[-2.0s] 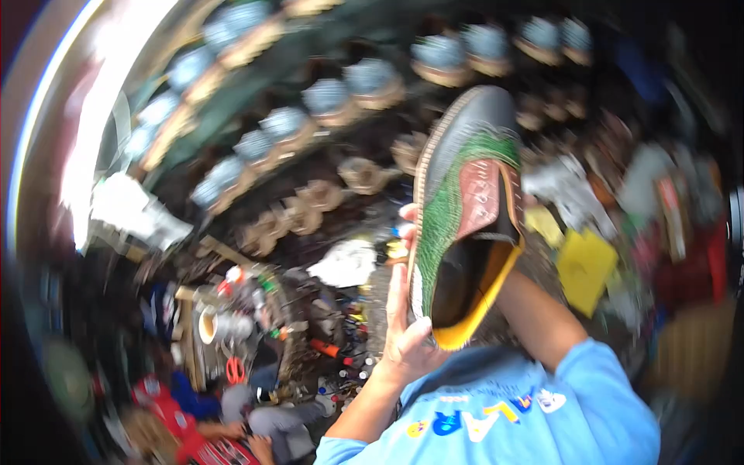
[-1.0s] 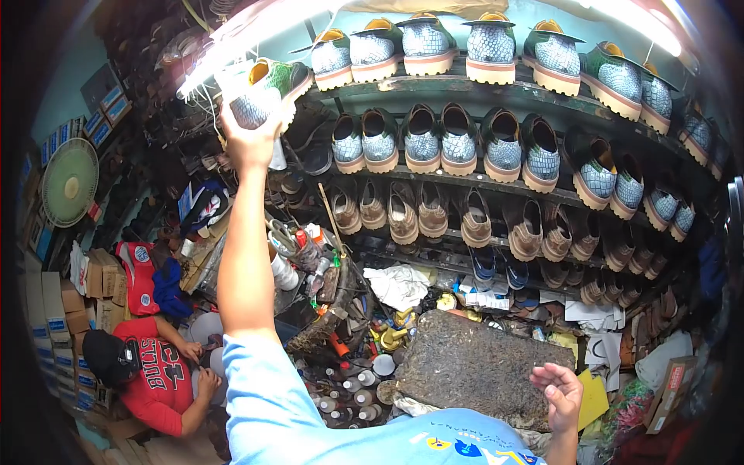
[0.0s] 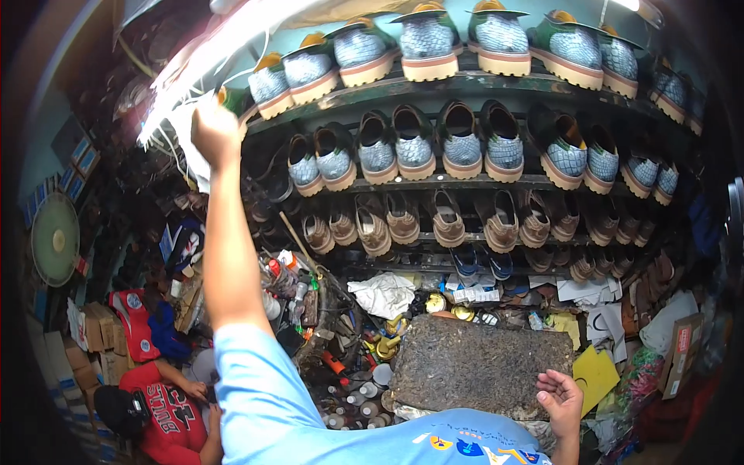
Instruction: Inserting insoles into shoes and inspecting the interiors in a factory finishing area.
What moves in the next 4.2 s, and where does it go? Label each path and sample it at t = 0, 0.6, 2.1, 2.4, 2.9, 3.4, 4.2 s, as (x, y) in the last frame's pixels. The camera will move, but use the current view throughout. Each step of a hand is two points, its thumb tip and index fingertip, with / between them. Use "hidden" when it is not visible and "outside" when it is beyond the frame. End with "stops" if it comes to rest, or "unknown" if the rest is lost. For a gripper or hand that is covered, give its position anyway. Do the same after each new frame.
green, brown and black brogue shoe: (271, 87) (271, 87) (279, 89) (276, 101) (272, 95) (422, 297) (519, 342)
black half insole: hidden (481, 363) (525, 382) (530, 372) (534, 370) (545, 364) (541, 404)
left hand: (216, 106)/(213, 101) (328, 128)/(331, 116) (260, 87)/(258, 72) (243, 97)/(242, 91) (278, 119)/(240, 85) (415, 368)/(404, 350) (532, 405)/(532, 366)
right hand: (537, 395)/(548, 373) (483, 380)/(481, 366) (524, 394)/(525, 384) (533, 384)/(528, 375) (534, 383)/(531, 371) (546, 381)/(542, 367) (546, 393)/(563, 353)

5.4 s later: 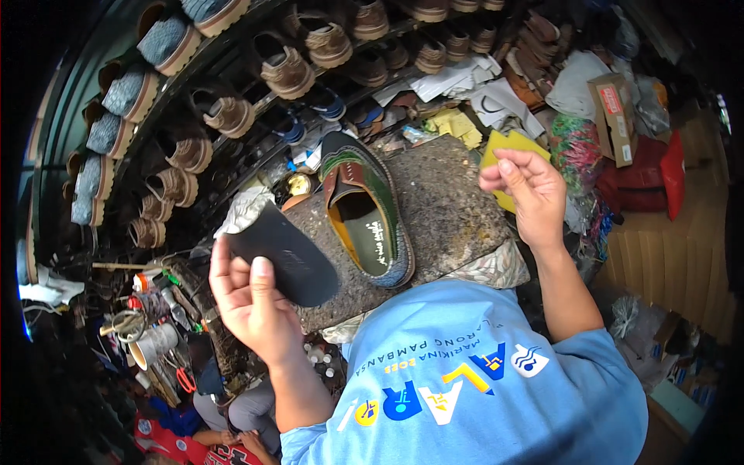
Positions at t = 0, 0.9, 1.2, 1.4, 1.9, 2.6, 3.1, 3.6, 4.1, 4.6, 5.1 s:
green, brown and black brogue shoe: (364, 209) (361, 207) (403, 182) (398, 181) (393, 184) (386, 176) (384, 175) (388, 177) (380, 180) (390, 169) (401, 179)
black half insole: (282, 256) (307, 293) stops
left hand: (259, 254)/(217, 233) (403, 296)/(399, 274) (401, 318)/(410, 300) (386, 316)/(397, 294) (392, 300)/(406, 285) (373, 247)/(387, 217) (374, 230)/(375, 211) (416, 221)/(406, 198) (420, 284)/(413, 239) (451, 264)/(418, 212) (401, 289)/(392, 234)
right hand: (504, 163)/(492, 153) (412, 196)/(417, 179) (476, 173)/(388, 164) (473, 178)/(391, 166) (451, 178)/(384, 173) (432, 144)/(370, 165) (419, 151)/(367, 171) (425, 164)/(367, 179) (446, 156)/(369, 172) (455, 150)/(382, 162) (449, 134)/(375, 169)

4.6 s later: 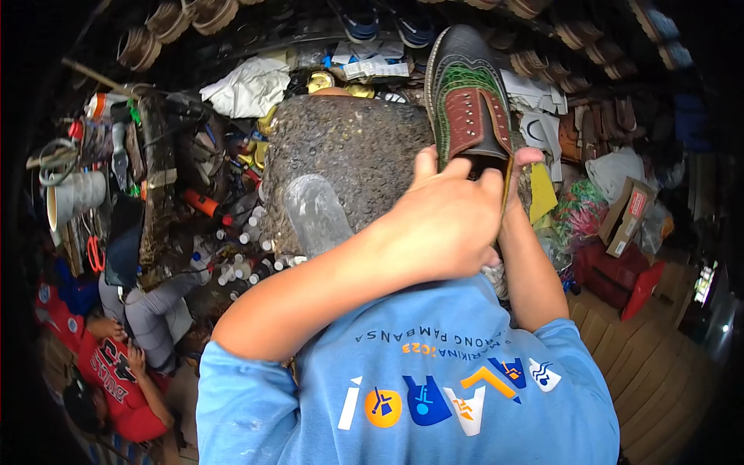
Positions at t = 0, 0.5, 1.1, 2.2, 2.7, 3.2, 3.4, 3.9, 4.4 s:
green, brown and black brogue shoe: (471, 128) (462, 142) (441, 174) (449, 158) stops
black half insole: (319, 214) (319, 214) (310, 234) (449, 227) (459, 227) (449, 248) (438, 252) (443, 243) (430, 290)
left hand: (484, 253)/(481, 185) (449, 257)/(483, 197) (280, 271)/(317, 227) (414, 235)/(388, 164) (408, 244)/(378, 119) (416, 245)/(381, 137) (417, 247)/(375, 134) (418, 230)/(368, 136) (370, 288)/(401, 277)
right hand: (545, 157)/(453, 114) (545, 140)/(444, 116) (475, 271)/(495, 249) (466, 242)/(460, 200) (478, 244)/(472, 204) (451, 241)/(485, 146) (442, 229)/(444, 155) (457, 243)/(461, 152) (431, 279)/(429, 204)

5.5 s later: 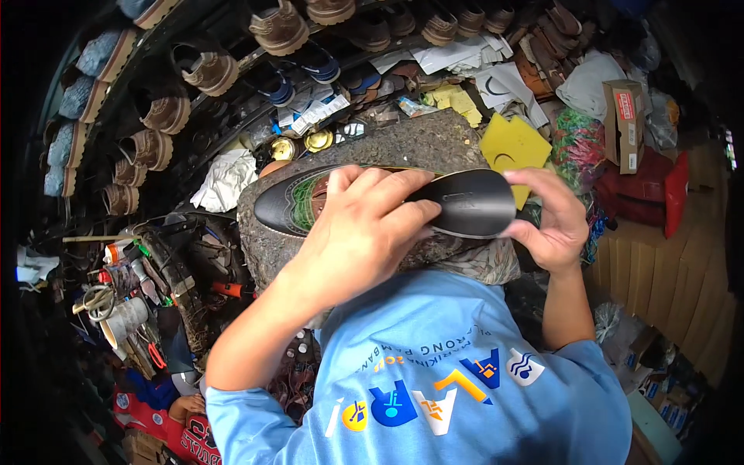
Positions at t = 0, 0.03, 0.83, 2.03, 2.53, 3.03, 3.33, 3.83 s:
green, brown and black brogue shoe: (349, 200) (349, 200) (363, 194) (369, 190) stops
black half insole: (463, 203) (462, 203) (429, 205) (436, 200) (436, 198) (416, 199) stops
left hand: (410, 237)/(425, 206) (409, 229)/(431, 205) (405, 238)/(400, 236) (409, 229)/(409, 212) (415, 217)/(407, 213) (407, 226)/(399, 219) (401, 226)/(395, 225) (389, 246)/(401, 226)
right hand: (494, 237)/(517, 170) (498, 236)/(518, 176) (449, 237)/(457, 192) (446, 233)/(458, 184) (446, 227)/(457, 181) (444, 214)/(443, 205) (439, 211)/(450, 213) (452, 234)/(445, 220)

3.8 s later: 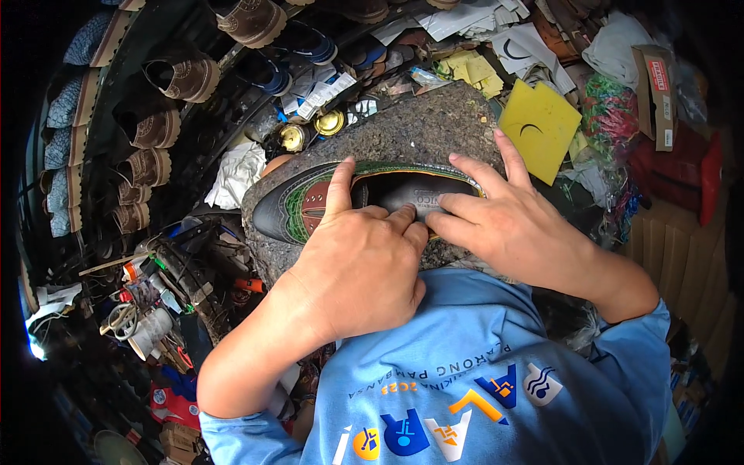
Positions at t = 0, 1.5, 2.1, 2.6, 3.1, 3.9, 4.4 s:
green, brown and black brogue shoe: (366, 200) (431, 114) (426, 123) (411, 133) (414, 132) (389, 131) (382, 122)
black half insole: (415, 200) (425, 180) (424, 193) (411, 204) (414, 201) (398, 154) hidden
left hand: (392, 257)/(407, 231) (337, 309)/(343, 261) (414, 286)/(426, 231) (404, 285)/(404, 254) (311, 256)/(313, 215) (448, 277)/(415, 171) (477, 219)/(404, 143)
right hand: (465, 238)/(458, 221) (526, 91)/(415, 79) (508, 115)/(417, 90) (480, 116)/(404, 98) (478, 103)/(408, 94) (442, 75)/(380, 90) (441, 84)/(369, 97)

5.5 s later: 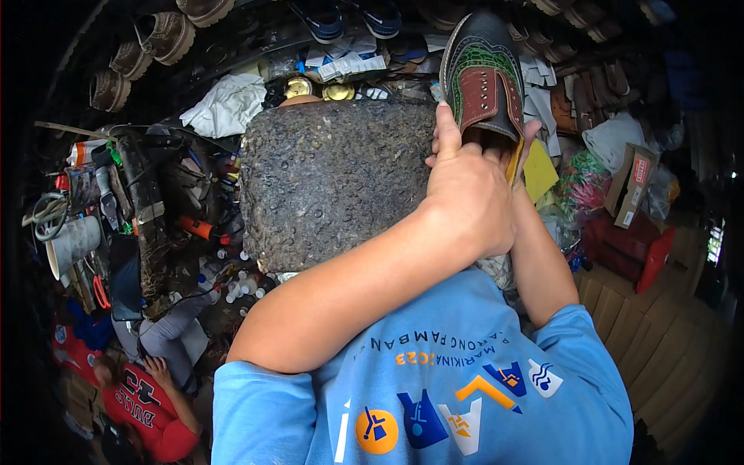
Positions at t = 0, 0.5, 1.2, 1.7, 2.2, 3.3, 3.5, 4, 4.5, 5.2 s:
green, brown and black brogue shoe: (484, 107) (482, 119) (458, 125) (443, 124) (433, 125) (450, 128) (451, 136) (446, 131) (463, 133) (459, 125)
black half insole: hidden (478, 165) (444, 173) (433, 175) (425, 169) (442, 177) (440, 191) (436, 184) (452, 187) (459, 184)
left hand: (504, 222)/(482, 161) (485, 256)/(481, 187) (417, 234)/(447, 204) (393, 225)/(408, 216) (396, 224)/(410, 213) (417, 252)/(435, 213) (409, 269)/(431, 215) (405, 257)/(427, 201) (429, 265)/(458, 197) (472, 262)/(465, 149)
right hand: (545, 126)/(470, 95) (549, 128)/(475, 90) (514, 111)/(462, 93) (492, 97)/(439, 87) (480, 92)/(431, 86) (505, 115)/(453, 97) (513, 127)/(454, 99) (505, 115)/(451, 98) (522, 129)/(467, 102) (520, 116)/(456, 91)

